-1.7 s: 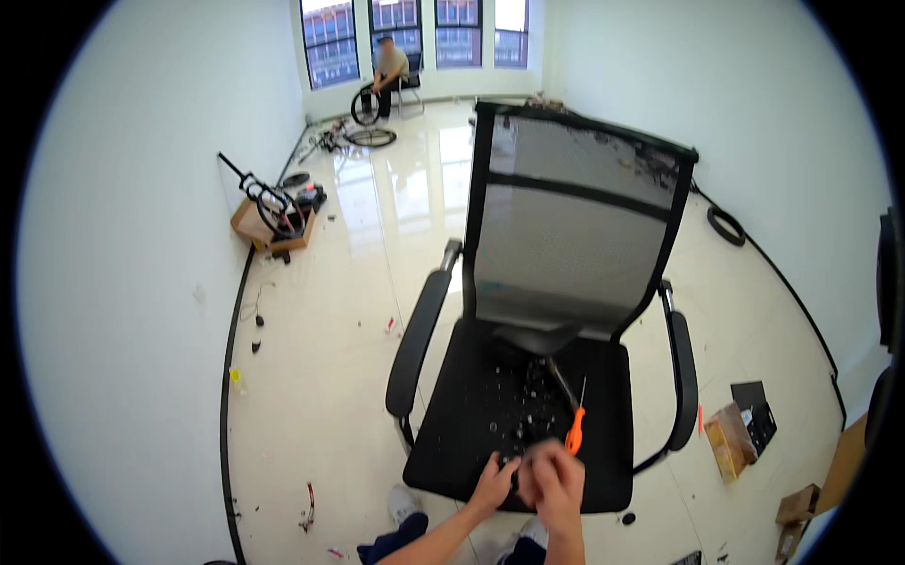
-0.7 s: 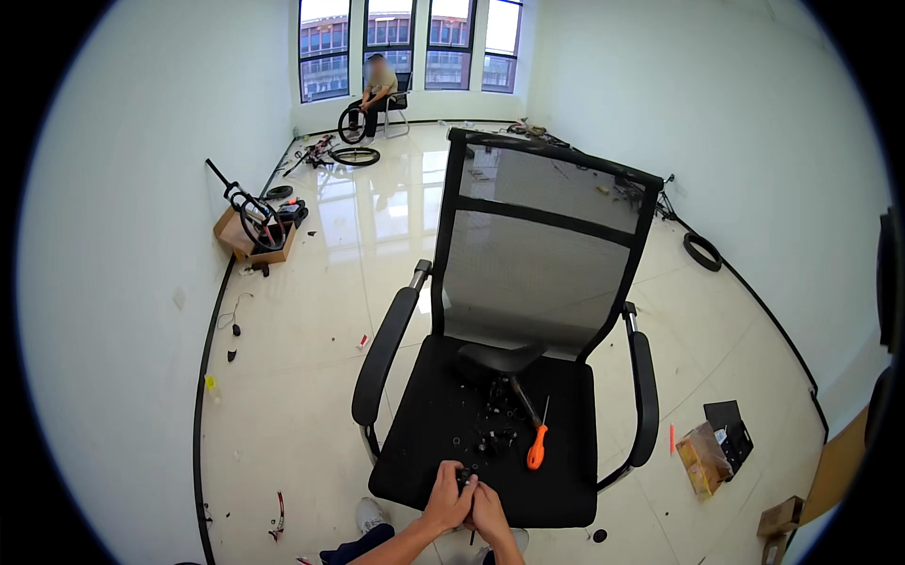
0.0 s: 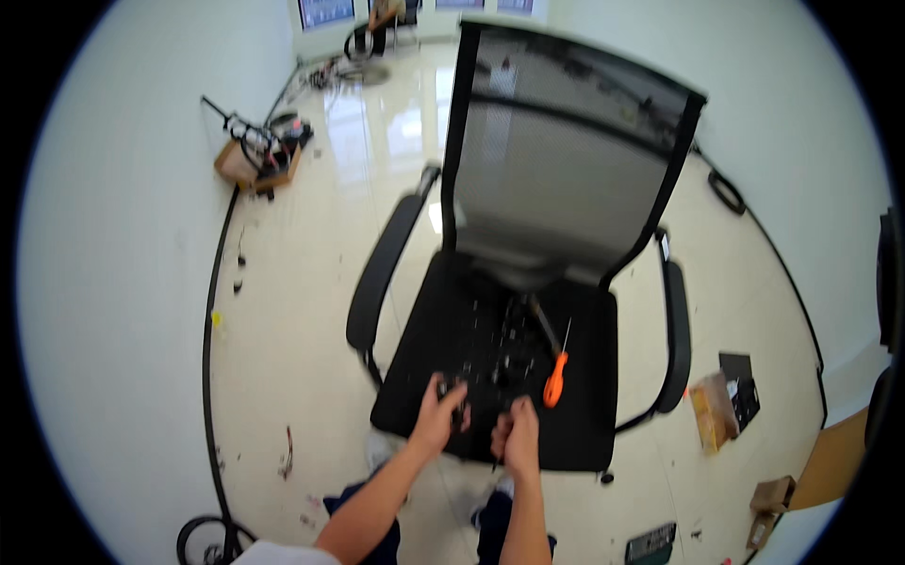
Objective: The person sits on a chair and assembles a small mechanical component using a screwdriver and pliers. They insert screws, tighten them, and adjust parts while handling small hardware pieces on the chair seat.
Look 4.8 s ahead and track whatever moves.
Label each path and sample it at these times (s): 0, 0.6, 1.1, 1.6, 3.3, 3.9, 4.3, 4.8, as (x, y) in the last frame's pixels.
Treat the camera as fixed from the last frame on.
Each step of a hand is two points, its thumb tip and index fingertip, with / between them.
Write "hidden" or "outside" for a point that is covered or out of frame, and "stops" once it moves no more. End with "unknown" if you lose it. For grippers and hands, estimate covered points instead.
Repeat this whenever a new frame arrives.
black brake caliper: (452, 400) (463, 403) (464, 399) (461, 400) (453, 392) (455, 402) (456, 404) (486, 420)
black L-shaped hex key: (502, 431) (486, 410) (492, 417) (478, 406) (511, 399) (494, 395) (496, 397) (527, 429)
left hand: (463, 387)/(459, 385) (458, 379)/(476, 384) (454, 384)/(474, 382) (455, 387)/(472, 383) (444, 380)/(465, 376) (452, 383)/(481, 381) (453, 385)/(486, 387) (479, 405)/(521, 407)
right hand: (512, 402)/(508, 416) (488, 405)/(483, 408) (475, 411)/(477, 402) (482, 411)/(481, 397) (511, 404)/(513, 400) (490, 416)/(499, 399) (489, 418)/(496, 402) (517, 445)/(526, 432)

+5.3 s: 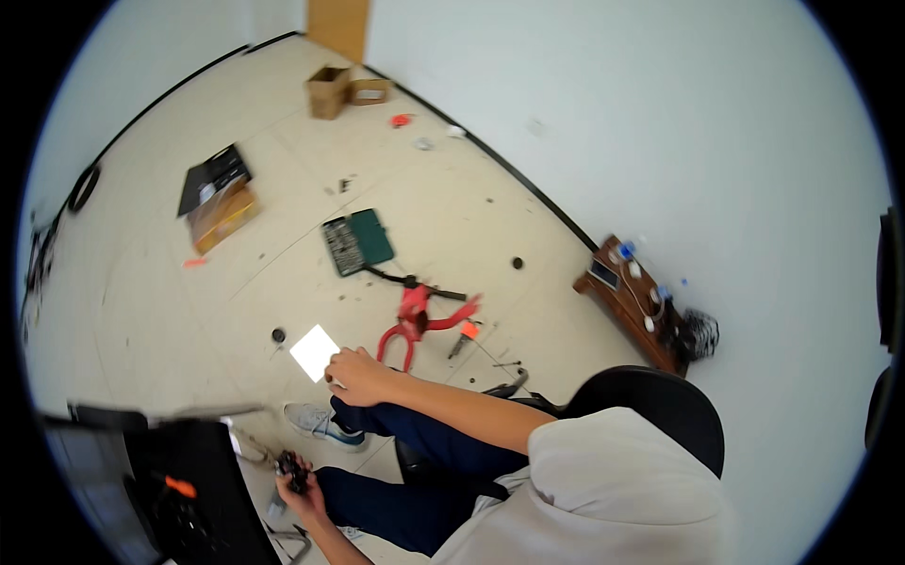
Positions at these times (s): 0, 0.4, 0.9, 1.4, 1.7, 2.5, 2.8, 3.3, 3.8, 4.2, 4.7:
black brake caliper: (293, 472) (339, 453) (320, 465) (346, 473) (329, 507) (322, 504) (320, 504) (333, 439) (297, 429) (297, 474) (319, 490)
hex key set in orange holder with plastic wrap: (467, 336) (467, 336) (467, 336) (467, 336) (467, 336) (467, 336) (463, 330) (489, 305) (386, 468) (366, 543) outside
left hand: (286, 474)/(287, 453) (329, 441)/(342, 435) (306, 448)/(320, 443) (340, 471)/(342, 457) (321, 504)/(318, 492) (310, 511)/(312, 501) (316, 504)/(316, 495) (314, 435)/(331, 427) (281, 426)/(279, 392) (291, 481)/(277, 439) (347, 508)/(302, 461)
right hand: (336, 390)/(335, 383) (376, 219)/(375, 220) (579, 270)/(578, 275) (524, 353)/(524, 353) (480, 334)/(482, 340) (473, 333)/(485, 341) (458, 341)/(476, 345) (494, 304)/(489, 312) (387, 408)/(372, 398) (366, 464)/(351, 455) (411, 482)/(387, 466)

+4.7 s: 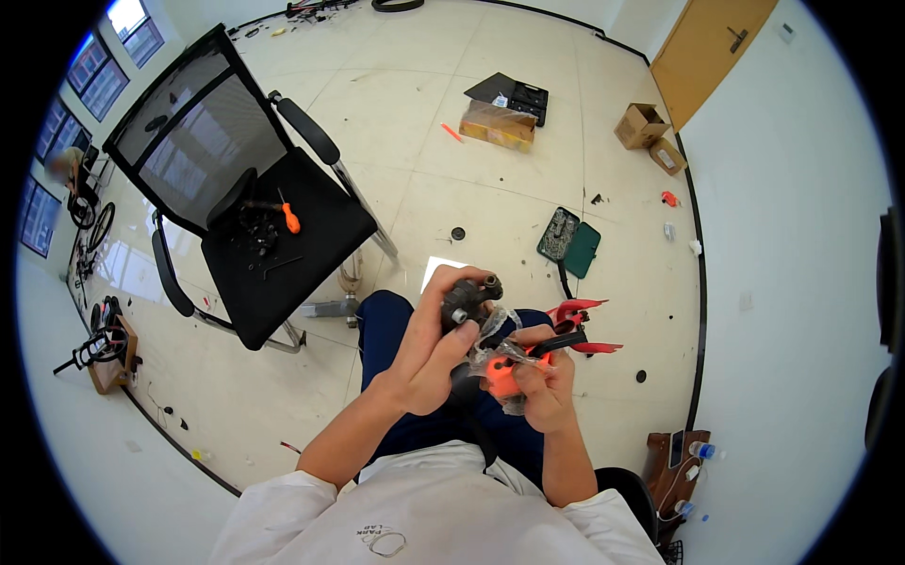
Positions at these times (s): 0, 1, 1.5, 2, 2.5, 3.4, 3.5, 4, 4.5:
black brake caliper: (468, 302) (474, 304) (457, 337) (465, 332) (463, 326) (467, 340) (463, 328) (381, 353) (364, 342)
hex key set in orange holder with plastic wrap: (512, 370) (529, 378) (524, 412) (529, 402) (517, 411) (514, 426) (533, 404) (613, 374) (536, 375)
left hand: (468, 330)/(483, 278) (467, 320)/(484, 304) (477, 340)/(482, 323) (488, 313)/(485, 306) (493, 326)/(487, 319) (494, 331)/(486, 322) (484, 324)/(482, 311) (390, 343)/(383, 339) (368, 332)/(368, 330)
right hand: (515, 365)/(506, 346) (499, 377)/(499, 353) (514, 391)/(498, 371) (547, 336)/(498, 356) (521, 389)/(520, 368) (506, 415)/(510, 398) (530, 390)/(533, 381) (622, 381)/(605, 376) (525, 382)/(527, 388)

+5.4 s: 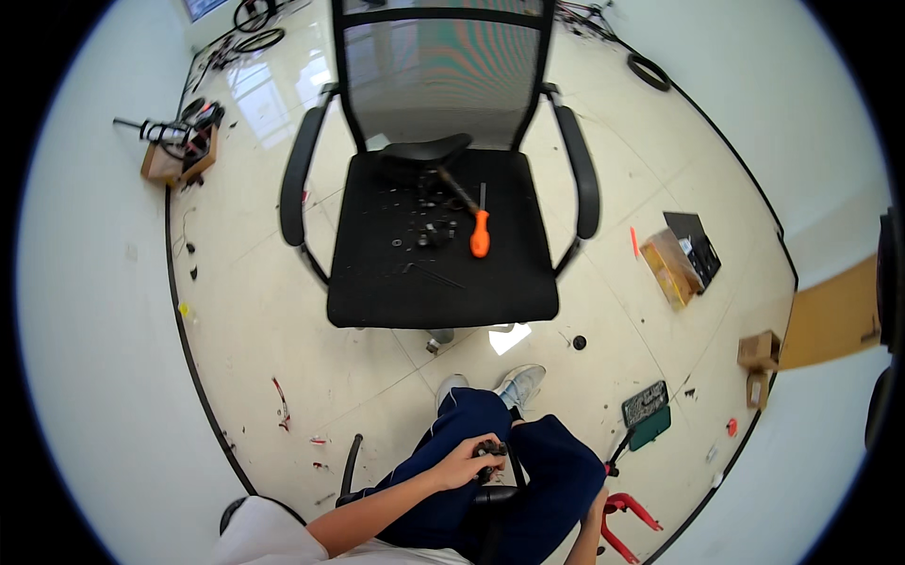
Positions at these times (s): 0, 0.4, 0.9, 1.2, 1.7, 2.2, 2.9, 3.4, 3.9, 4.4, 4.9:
black brake caliper: (489, 456) (396, 353) (391, 275) (401, 263) (397, 256) (414, 270) (412, 296) (409, 295) (399, 313) (406, 329) (393, 310)
black L-shaped hex key: (433, 274) (416, 270) (421, 256) (410, 250) (408, 247) (414, 247) (418, 265) (408, 263) (404, 289) (421, 310) (412, 303)
left hand: (502, 457)/(500, 458) (409, 345)/(410, 351) (385, 250)/(396, 272) (394, 243)/(406, 262) (399, 245)/(405, 257) (410, 250)/(418, 266) (407, 273)/(422, 293) (413, 283)/(414, 304) (407, 301)/(404, 321) (414, 316)/(405, 339) (387, 291)/(393, 324)
right hand: (594, 471)/(587, 474) (429, 290)/(433, 277) (425, 263)/(429, 267) (416, 256)/(416, 261) (417, 259)/(418, 261) (422, 260)/(421, 263) (428, 272)/(428, 274) (420, 272)/(420, 268) (414, 295)/(414, 288) (426, 322)/(434, 317) (415, 309)/(421, 309)

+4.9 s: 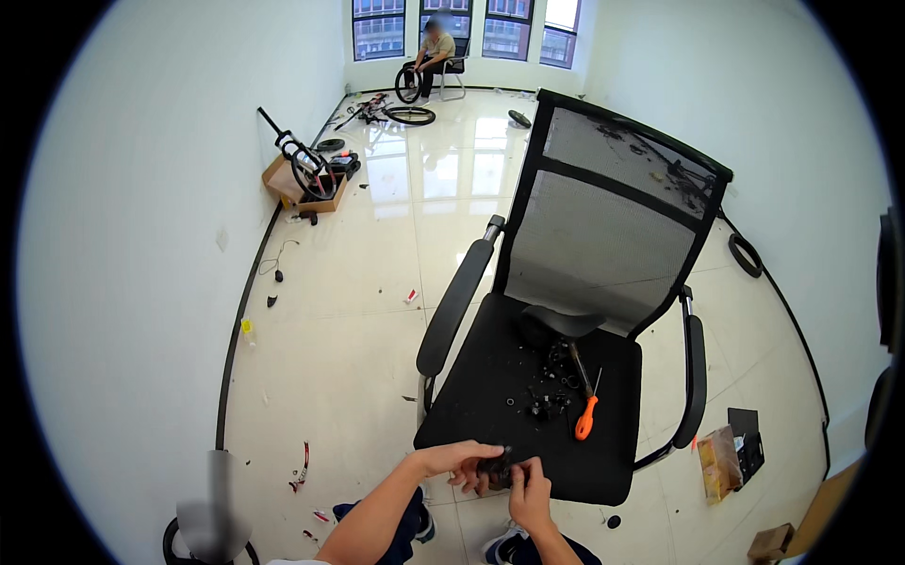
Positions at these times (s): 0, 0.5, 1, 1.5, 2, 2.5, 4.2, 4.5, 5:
black brake caliper: (496, 468) (499, 428) (503, 441) (507, 420) (497, 422) (493, 416) (536, 439) stops
black L-shaped hex key: (518, 468) (512, 476) (507, 485) (501, 492) (495, 489) (488, 486) hidden hidden (541, 435)
orange-handled screwdriver: (587, 414) (587, 414) (587, 414) (587, 414) (587, 414) (587, 414) (590, 413) (562, 410) (495, 403)
left hand: (501, 451)/(489, 477) (518, 415)/(514, 425) (499, 409)/(507, 432) (528, 416)/(515, 418) (514, 419)/(505, 425) (509, 413)/(502, 416) (548, 439)/(542, 422) (548, 413)/(546, 401) (501, 393)/(508, 393)
right hand: (513, 469)/(517, 471) (510, 450)/(509, 456) (508, 448)/(510, 456) (506, 443)/(495, 452) (496, 446)/(498, 447) (497, 448)/(500, 444) (585, 426)/(595, 424) (562, 432)/(566, 418) (545, 431)/(538, 438)

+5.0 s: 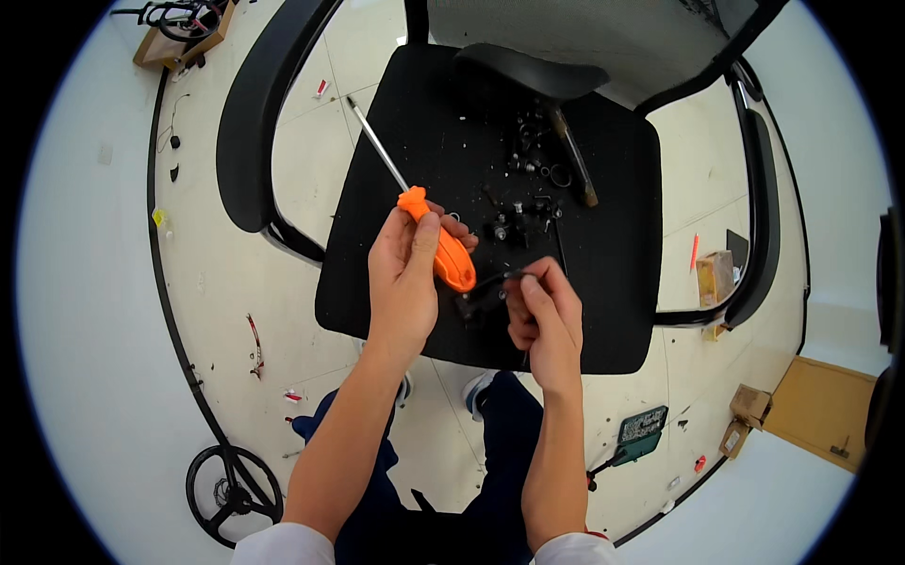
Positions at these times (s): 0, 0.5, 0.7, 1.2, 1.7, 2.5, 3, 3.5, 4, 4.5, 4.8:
black L-shaped hex key: (519, 280) (495, 276) (509, 287) (498, 286) (570, 272) (505, 295) (467, 285) (617, 278) (608, 306) (580, 317) (644, 289)
orange-handled screwdriver: (427, 226) (458, 216) (464, 219) (451, 226) (439, 220) (447, 234) (415, 229) (448, 248) (485, 268) (463, 253) (452, 222)
left hand: (432, 206)/(449, 204) (464, 211)/(473, 204) (477, 220)/(485, 213) (450, 212)/(469, 209) (430, 204)/(451, 201) (446, 222)/(467, 210) (407, 214)/(428, 214) (447, 223)/(461, 233) (492, 246)/(503, 257) (482, 237)/(484, 242) (469, 229)/(450, 198)
right hand: (525, 274)/(513, 286) (484, 281)/(495, 283) (482, 279)/(507, 256) (488, 299)/(506, 265) (575, 289)/(564, 281) (507, 310)/(509, 307) (467, 299)/(472, 300) (636, 275)/(601, 317) (636, 301)/(600, 335) (650, 291)/(623, 324) (657, 283)/(631, 308)

